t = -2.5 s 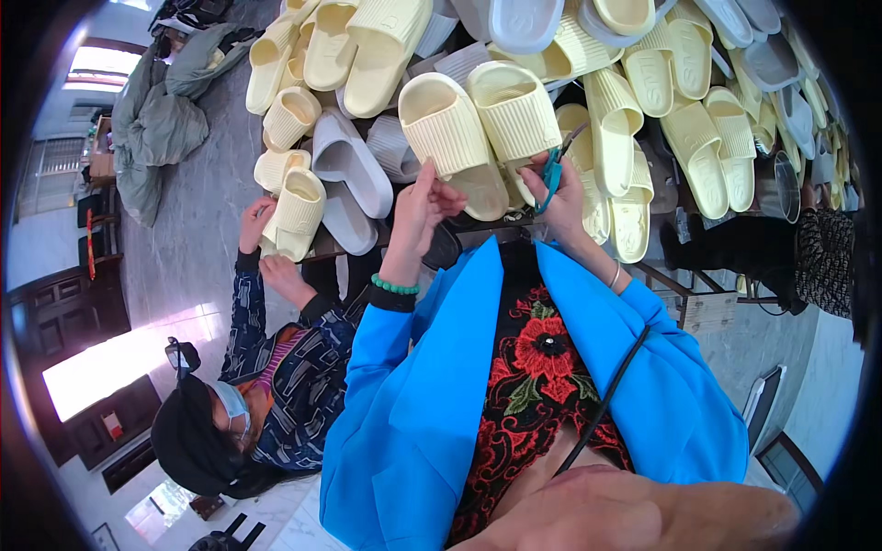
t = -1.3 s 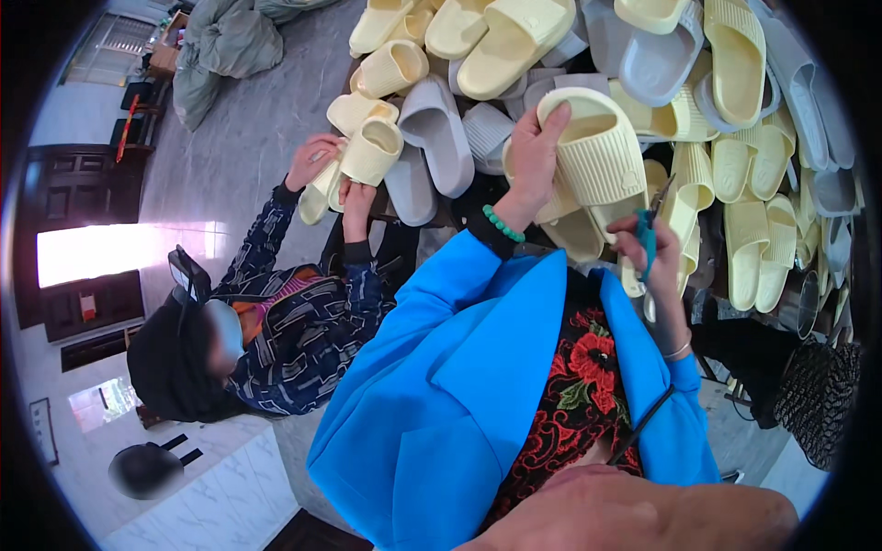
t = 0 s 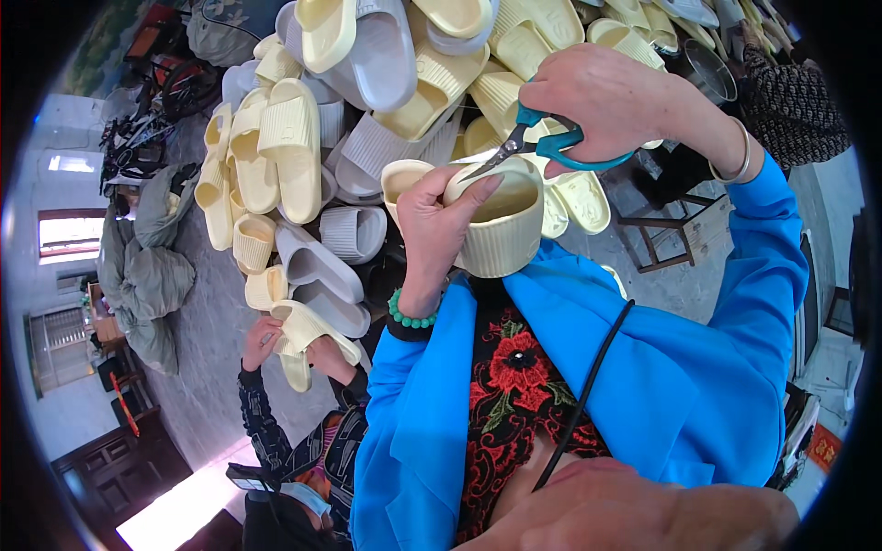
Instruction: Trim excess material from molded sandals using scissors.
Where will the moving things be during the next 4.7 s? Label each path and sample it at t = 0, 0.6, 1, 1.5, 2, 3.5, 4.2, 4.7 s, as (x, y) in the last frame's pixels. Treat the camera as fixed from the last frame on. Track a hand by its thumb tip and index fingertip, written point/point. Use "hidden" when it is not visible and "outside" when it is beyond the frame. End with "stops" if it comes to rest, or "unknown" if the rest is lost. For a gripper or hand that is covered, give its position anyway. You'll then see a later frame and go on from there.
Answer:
teal-handled scissors: (531, 142) (529, 141) (530, 143) (532, 142) (532, 110) (493, 107) (555, 144) (585, 98)
pale yellow ribbed sandal: (496, 214) (492, 216) (494, 218) (494, 218) (494, 216) (479, 201) (399, 80) (389, 129)
pale yellow ribbed sandal: (402, 186) (402, 186) (402, 186) (402, 186) (402, 186) (402, 186) (439, 185) (482, 163)
left hand: (498, 184)/(485, 163) (493, 186)/(480, 165) (496, 186)/(484, 164) (497, 185)/(484, 164) (493, 186)/(482, 169) (447, 167)/(441, 158) (291, 119)/(260, 86) (308, 191)/(317, 159)
right hand: (557, 161)/(560, 108) (555, 159)/(553, 106) (556, 161)/(554, 109) (553, 159)/(564, 110) (551, 137)/(565, 91) (523, 139)/(540, 97) (530, 158)/(527, 144) (555, 115)/(553, 103)

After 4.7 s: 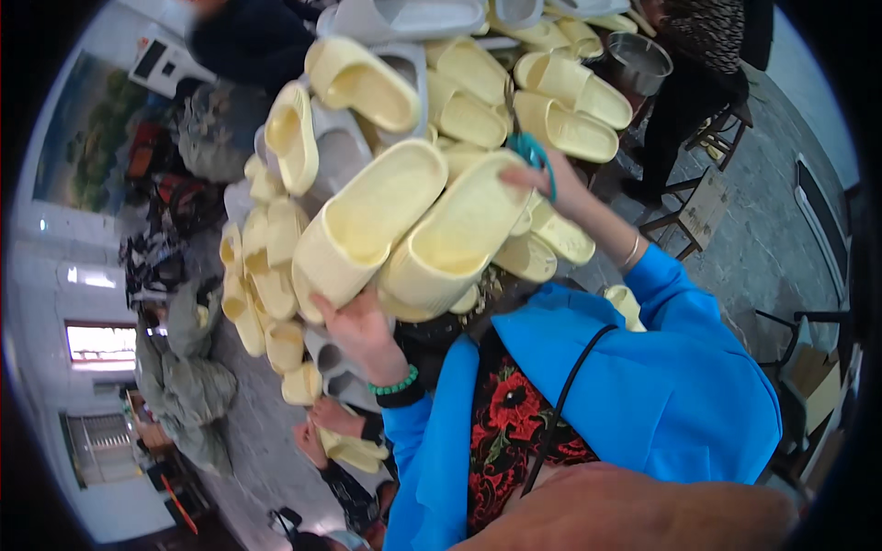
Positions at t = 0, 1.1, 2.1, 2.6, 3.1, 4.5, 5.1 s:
teal-handled scissors: (524, 145) (510, 146) (503, 158) (495, 166) (485, 247) (482, 223) (505, 287)
pale yellow ribbed sandal: (369, 227) (418, 264) (399, 325) stops
pale yellow ribbed sandal: (456, 234) (484, 245) (474, 259) (467, 272) (470, 268) (462, 287) (450, 274)
left hand: (316, 294)/(318, 265) (406, 337)/(385, 336) (435, 353)/(428, 335) (426, 331)/(431, 308) (449, 317)/(431, 290) (467, 309)/(443, 280) (441, 322)/(426, 296)
right hand: (501, 172)/(500, 160) (509, 151)/(497, 161) (492, 179)/(485, 178) (483, 190)/(485, 191) (486, 279)/(478, 262) (480, 262)/(474, 243) (517, 316)/(521, 274)

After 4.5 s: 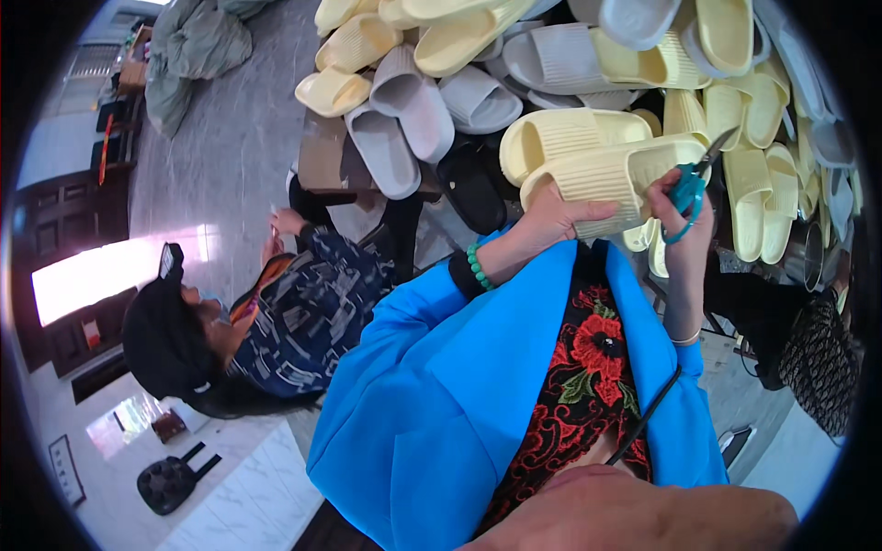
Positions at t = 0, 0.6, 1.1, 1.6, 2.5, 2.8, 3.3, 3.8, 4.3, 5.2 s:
teal-handled scissors: (690, 182) (646, 235) (624, 231) (620, 227) (638, 219) (624, 229) (619, 221) (627, 219) (621, 221) (671, 204)
pale yellow ribbed sandal: (613, 186) (647, 168) (644, 180) (643, 179) (643, 175) (642, 175) (648, 173) (647, 170) (647, 172) (623, 172)
left hand: (612, 210)/(611, 163) (579, 189)/(578, 152) (570, 200)/(569, 161) (569, 201)/(568, 163) (568, 201)/(567, 162) (569, 204)/(569, 164) (572, 207)/(574, 171) (570, 202)/(571, 160) (573, 205)/(574, 167) (550, 177)/(555, 148)
right hand: (653, 194)/(665, 179) (632, 265)/(661, 242) (614, 262)/(646, 243) (604, 259)/(639, 240) (613, 249)/(632, 242) (610, 261)/(644, 240) (603, 253)/(642, 237) (613, 249)/(644, 236) (606, 251)/(644, 234) (648, 198)/(645, 197)

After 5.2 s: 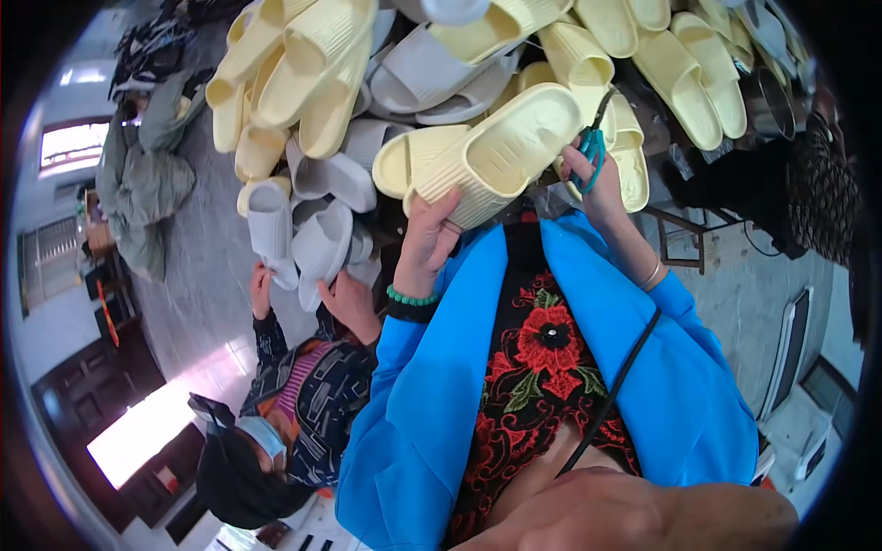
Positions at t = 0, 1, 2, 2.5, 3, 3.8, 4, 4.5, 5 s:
teal-handled scissors: (591, 141) (583, 138) (616, 92) (592, 92) (576, 102) (505, 124) (500, 122) (543, 141) (535, 173)
pale yellow ribbed sandal: (416, 156) (422, 137) (413, 105) (431, 110) (437, 116) (469, 120) (478, 118) (463, 116) (472, 118)
pale yellow ribbed sandal: (496, 157) (514, 171) (529, 133) (522, 138) (530, 133) stops
left hand: (455, 189)/(453, 157) (405, 185)/(390, 155) (388, 163)/(386, 133) (394, 160)/(404, 134) (405, 164)/(410, 131) (454, 170)/(457, 147) (458, 170)/(482, 156) (447, 172)/(460, 153) (466, 181)/(444, 146)
right hand: (565, 149)/(565, 147) (546, 160)/(553, 141) (586, 97)/(590, 111) (566, 102)/(571, 107) (549, 124)/(551, 111) (486, 155)/(492, 142) (490, 153)/(495, 136) (535, 182)/(547, 149) (546, 206)/(562, 164)

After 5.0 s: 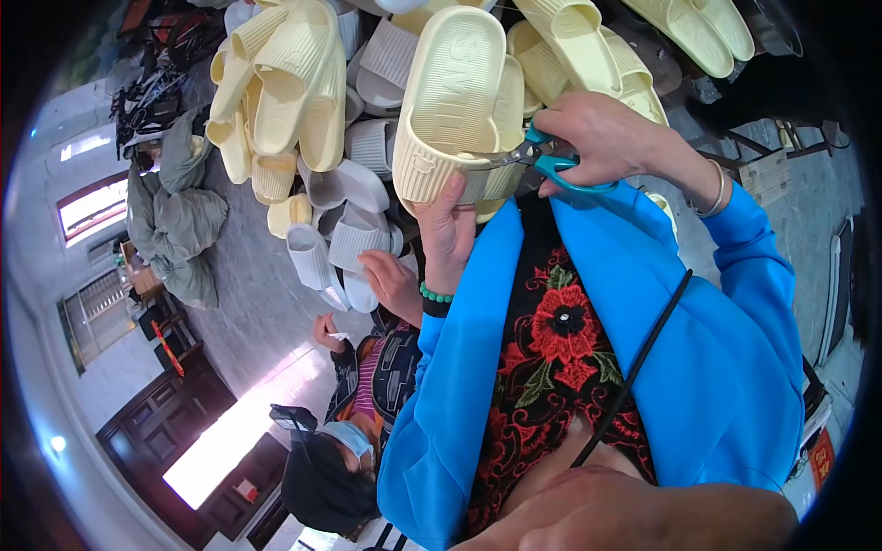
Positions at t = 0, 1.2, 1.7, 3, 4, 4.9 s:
teal-handled scissors: (531, 153) (510, 151) (510, 147) (512, 158) (516, 146) (512, 163)
left hand: (459, 177)/(431, 143) (463, 169)/(442, 138) (463, 165)/(445, 133) (461, 178)/(441, 143) (455, 184)/(428, 143) (464, 185)/(439, 145)
right hand: (548, 187)/(558, 135) (521, 191)/(539, 145) (518, 187)/(540, 143) (526, 204)/(544, 141) (523, 177)/(546, 140) (524, 196)/(544, 150)

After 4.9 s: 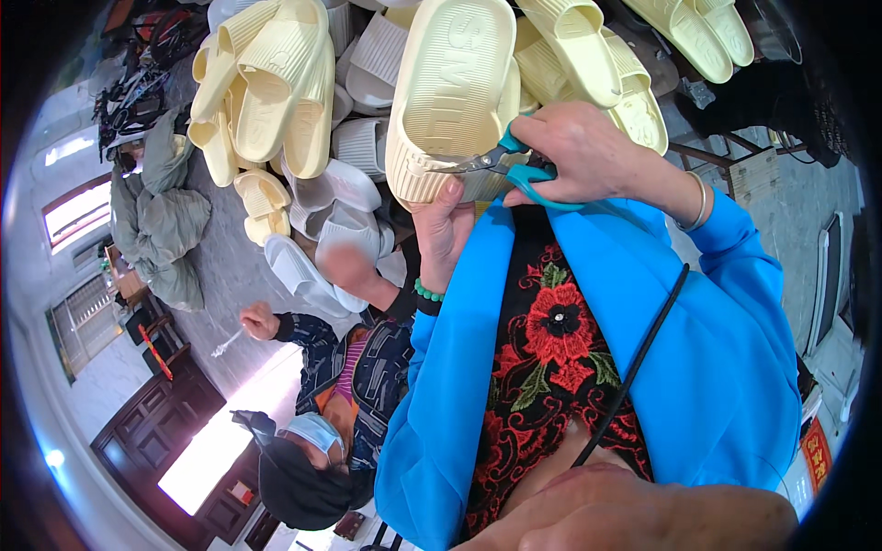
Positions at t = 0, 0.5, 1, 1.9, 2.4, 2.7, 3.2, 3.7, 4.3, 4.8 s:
teal-handled scissors: (504, 160) (507, 152) (508, 157) (518, 130) (566, 54) (622, 4) hidden hidden hidden hidden
pale yellow ribbed sandal: (449, 102) (448, 102) (450, 99) (449, 96) (401, 81) (417, 81) hidden hidden hidden hidden
left hand: (455, 183)/(428, 142) (454, 180)/(431, 138) (455, 182)/(429, 139) (454, 175)/(433, 132) (393, 192)/(348, 143) (383, 155)/(338, 73) unknown
right hand: (517, 194)/(538, 146) (516, 185)/(541, 144) (522, 201)/(546, 141) (521, 169)/(553, 129) (542, 73)/(546, 67) (628, 16)/(591, 20) unknown

